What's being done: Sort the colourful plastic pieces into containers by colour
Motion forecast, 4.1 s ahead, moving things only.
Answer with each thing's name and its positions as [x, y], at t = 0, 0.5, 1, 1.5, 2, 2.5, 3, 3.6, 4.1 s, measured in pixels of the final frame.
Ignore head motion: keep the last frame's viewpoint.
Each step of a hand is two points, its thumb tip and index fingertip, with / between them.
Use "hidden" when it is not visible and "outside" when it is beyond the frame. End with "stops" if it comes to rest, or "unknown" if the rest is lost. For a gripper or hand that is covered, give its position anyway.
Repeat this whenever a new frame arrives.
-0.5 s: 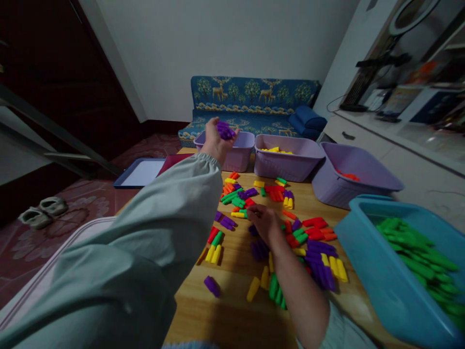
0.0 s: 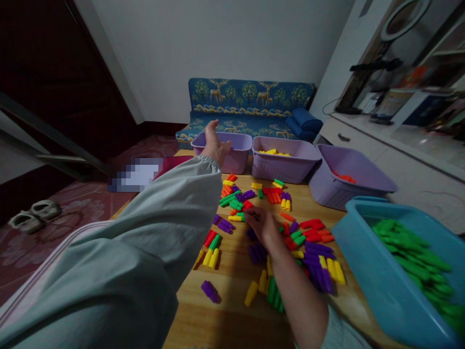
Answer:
left hand: [220, 122]/[219, 125] [229, 199]/[227, 188] [192, 203]/[173, 196] [215, 208]/[205, 201] [220, 192]/[214, 184] [238, 226]/[239, 220] [238, 218]/[244, 214] [237, 201]/[241, 202] [231, 198]/[231, 206]
right hand: [245, 216]/[243, 216] [245, 215]/[243, 214] [245, 216]/[243, 216] [245, 216]/[243, 216] [246, 215]/[244, 215] [253, 215]/[248, 212] [278, 213]/[281, 202] [246, 213]/[249, 201] [266, 236]/[262, 230]

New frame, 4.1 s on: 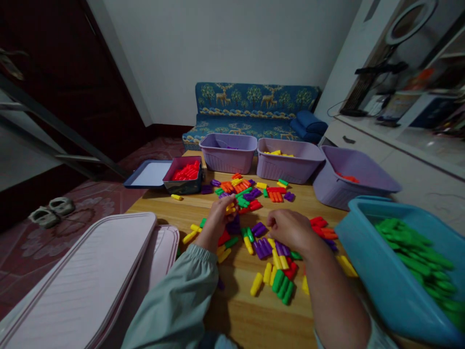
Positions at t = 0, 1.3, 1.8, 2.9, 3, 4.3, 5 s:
handful of yellow plastic pieces: hidden [268, 215] [269, 216] [269, 210] [269, 213] hidden [273, 198]
left hand: [238, 195]/[237, 203] [240, 226]/[242, 226] [250, 209]/[247, 206] [247, 197]/[247, 204] [242, 194]/[248, 202] [254, 204]/[260, 196] [254, 208]/[251, 191]
right hand: [270, 231]/[266, 226] [264, 219]/[263, 213] [263, 202]/[262, 201] [268, 195]/[265, 201] [264, 194]/[259, 201] [252, 197]/[254, 202] [274, 192]/[276, 189]

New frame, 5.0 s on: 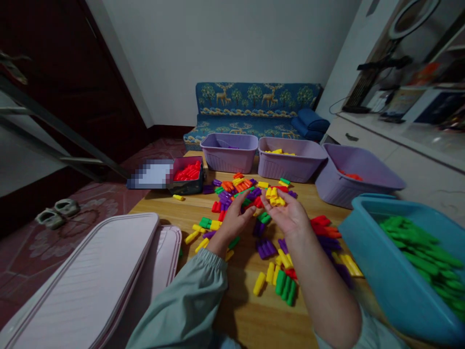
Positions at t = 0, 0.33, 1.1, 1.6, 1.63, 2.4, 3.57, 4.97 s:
handful of yellow plastic pieces: [275, 197] [285, 153] hidden hidden hidden hidden hidden hidden
left hand: [256, 207]/[252, 190] [256, 208]/[253, 192] [278, 232]/[280, 213] [279, 257]/[290, 247] [275, 250]/[285, 243] [248, 214]/[250, 204] [235, 191]/[236, 187] [199, 194]/[191, 196]
right hand: [275, 191]/[277, 187] [293, 141]/[290, 142] [294, 191]/[297, 185] [295, 220]/[297, 216] [292, 219]/[293, 215] [313, 255]/[317, 239] [204, 245]/[197, 231] [228, 244]/[227, 229]

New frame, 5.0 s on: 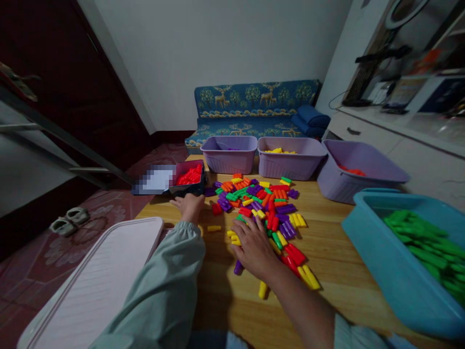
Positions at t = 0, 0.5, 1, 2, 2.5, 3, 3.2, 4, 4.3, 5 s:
handful of purple plastic pieces: hidden hidden hidden [238, 207] [248, 224] [243, 210] [234, 204] [239, 205] [242, 204] [229, 204]
left hand: [202, 196]/[194, 199] [224, 200]/[228, 196] [220, 195]/[220, 191] [234, 201]/[240, 196] [256, 218]/[256, 229] [246, 204]/[250, 201] [236, 201]/[235, 194] [242, 202]/[241, 194] [252, 205]/[250, 196] [244, 202]/[239, 203]
right hand: [231, 245]/[230, 230] [239, 247]/[235, 236] [239, 247]/[232, 233] [248, 221]/[253, 207] [256, 206]/[250, 207] [281, 198]/[279, 203] [290, 210]/[282, 206] [284, 216]/[285, 211] [264, 207]/[262, 201] [277, 199]/[277, 200]

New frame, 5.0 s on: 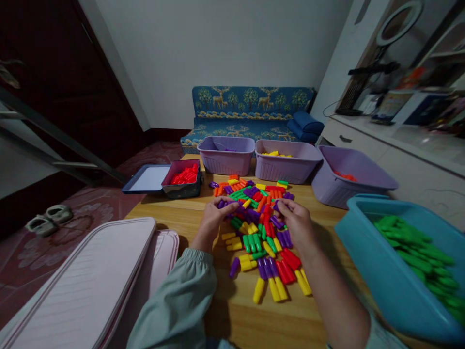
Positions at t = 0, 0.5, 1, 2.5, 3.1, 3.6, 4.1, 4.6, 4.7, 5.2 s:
handful of purple plastic pieces: [226, 206] [240, 210] [228, 207] [236, 211] [237, 214] [242, 216] [245, 216] [233, 204] [233, 196] [234, 146]
left hand: [242, 204]/[236, 204] [240, 201]/[246, 197] [231, 197]/[230, 195] [254, 207]/[250, 201] [245, 202]/[242, 196] [250, 216]/[246, 203] [248, 199]/[254, 205] [235, 194]/[241, 191] [234, 188]/[237, 185] [224, 134]/[230, 135]
right hand: [274, 202]/[273, 202] [264, 201]/[261, 190] [259, 220]/[246, 210] [253, 214]/[252, 213] [258, 210]/[261, 202] [258, 208]/[261, 202] [252, 213]/[252, 209] [260, 209]/[259, 209] [259, 211]/[258, 209] [257, 215]/[254, 216]

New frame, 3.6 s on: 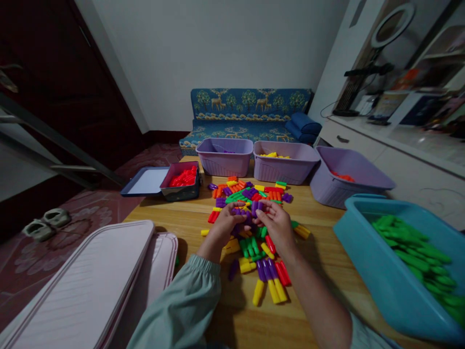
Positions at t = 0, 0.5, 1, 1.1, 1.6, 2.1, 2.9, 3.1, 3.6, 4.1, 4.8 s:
handful of purple plastic pieces: [240, 217] [243, 218] [231, 206] [231, 198] [232, 148] hidden hidden hidden hidden hidden hidden
left hand: [249, 217]/[244, 204] [246, 200]/[252, 206] [234, 195]/[239, 193] [232, 189]/[236, 186] [222, 136]/[227, 137] [218, 122]/[216, 135] [249, 218]/[250, 203] [245, 218]/[249, 207] [246, 218]/[250, 209] [237, 197]/[238, 193] [252, 207]/[250, 203]
right hand: [256, 209]/[260, 203] [250, 214]/[251, 210] [258, 211]/[257, 210] [257, 212]/[256, 211] [256, 217]/[253, 218] [256, 218]/[252, 218] [262, 216]/[256, 211] [262, 221]/[256, 203] [257, 223]/[254, 209] [258, 215]/[256, 211] [249, 214]/[251, 206]

